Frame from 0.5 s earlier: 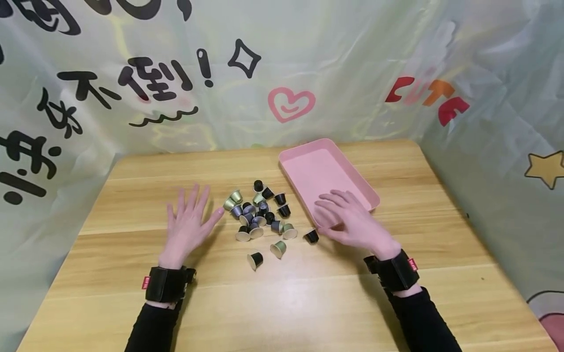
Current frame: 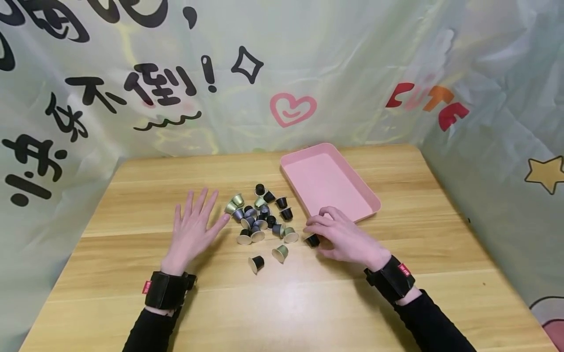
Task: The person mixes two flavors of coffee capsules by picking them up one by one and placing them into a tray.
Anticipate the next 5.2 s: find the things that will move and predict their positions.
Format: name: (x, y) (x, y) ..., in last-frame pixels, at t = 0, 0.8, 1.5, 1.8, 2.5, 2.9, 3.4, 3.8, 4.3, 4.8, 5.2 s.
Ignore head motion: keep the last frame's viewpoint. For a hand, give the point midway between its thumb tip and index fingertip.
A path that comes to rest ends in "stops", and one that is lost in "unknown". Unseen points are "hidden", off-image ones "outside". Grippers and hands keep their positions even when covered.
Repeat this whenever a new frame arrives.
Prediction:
black coffee capsule: (312, 241) (313, 241) (310, 238) (310, 234) (318, 209) (325, 190) (330, 173) (326, 172) (327, 175) (329, 176) (332, 177)
right hand: (316, 243) (314, 246) (309, 244) (310, 238) (316, 213) (324, 193) (330, 177) (331, 171) (336, 174) (333, 177) (333, 172)

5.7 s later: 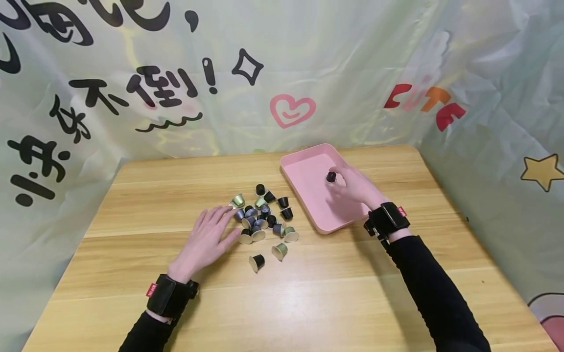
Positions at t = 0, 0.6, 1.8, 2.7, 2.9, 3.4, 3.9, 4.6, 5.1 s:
black coffee capsule: (256, 263) (256, 263) (256, 263) (258, 262) (259, 262) (260, 260) (261, 253) (275, 212) (292, 183)
left hand: (242, 221) (249, 224) (268, 257) (268, 268) (269, 270) (269, 269) (270, 259) (285, 214) (302, 187)
right hand: (335, 177) (347, 187) (348, 195) stops

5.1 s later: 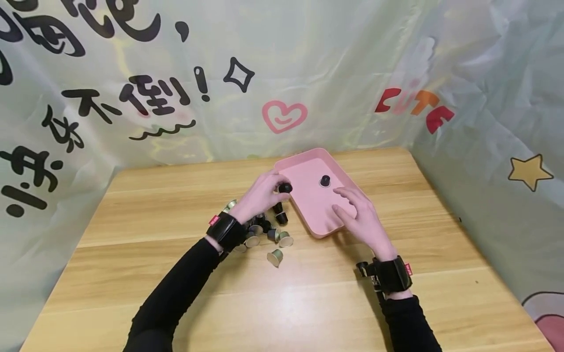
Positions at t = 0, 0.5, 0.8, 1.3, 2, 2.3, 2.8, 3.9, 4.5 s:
black coffee capsule: (285, 188) (293, 180) (296, 179) (297, 181) (296, 184) stops
left hand: (296, 191) (304, 181) (305, 181) (303, 184) (301, 185) (305, 181) (302, 178) (257, 187) (242, 192)
right hand: (340, 199) (338, 200) (338, 200) (336, 201) (335, 202) (335, 201) (335, 201) (315, 214) (300, 222)

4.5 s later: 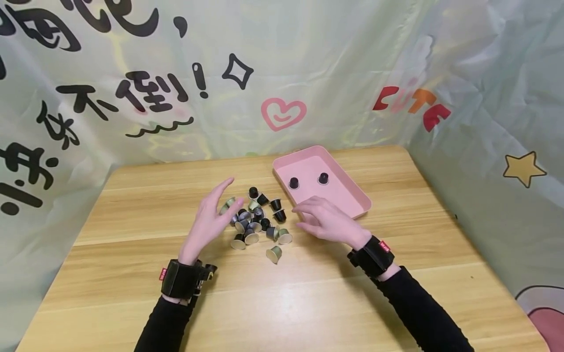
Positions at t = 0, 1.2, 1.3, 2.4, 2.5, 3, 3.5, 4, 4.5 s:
right hand: (299, 219) (290, 234) (289, 236) (288, 242) (288, 242) (291, 240) (290, 232) (298, 220) (312, 199)

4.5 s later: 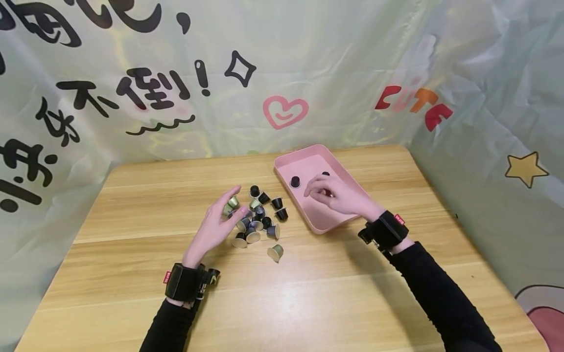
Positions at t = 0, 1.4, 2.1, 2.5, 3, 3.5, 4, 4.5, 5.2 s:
right hand: (314, 198) (341, 192) (339, 189) (341, 189) (341, 190) (339, 184) (339, 185) (337, 193) (346, 192)

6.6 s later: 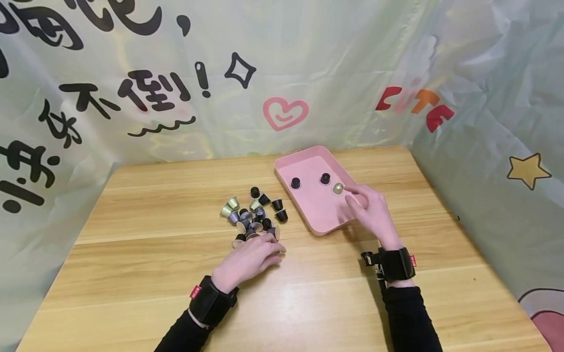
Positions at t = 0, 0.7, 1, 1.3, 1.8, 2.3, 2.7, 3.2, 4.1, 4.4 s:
green coffee capsule: hidden (275, 254) (274, 254) (275, 251) (274, 234) (269, 214) (273, 210) (263, 195) (303, 181) (306, 184)
left hand: (288, 258) (283, 260) (282, 261) (282, 256) (276, 236) (275, 211) (277, 208) (285, 201) (312, 189) (315, 188)

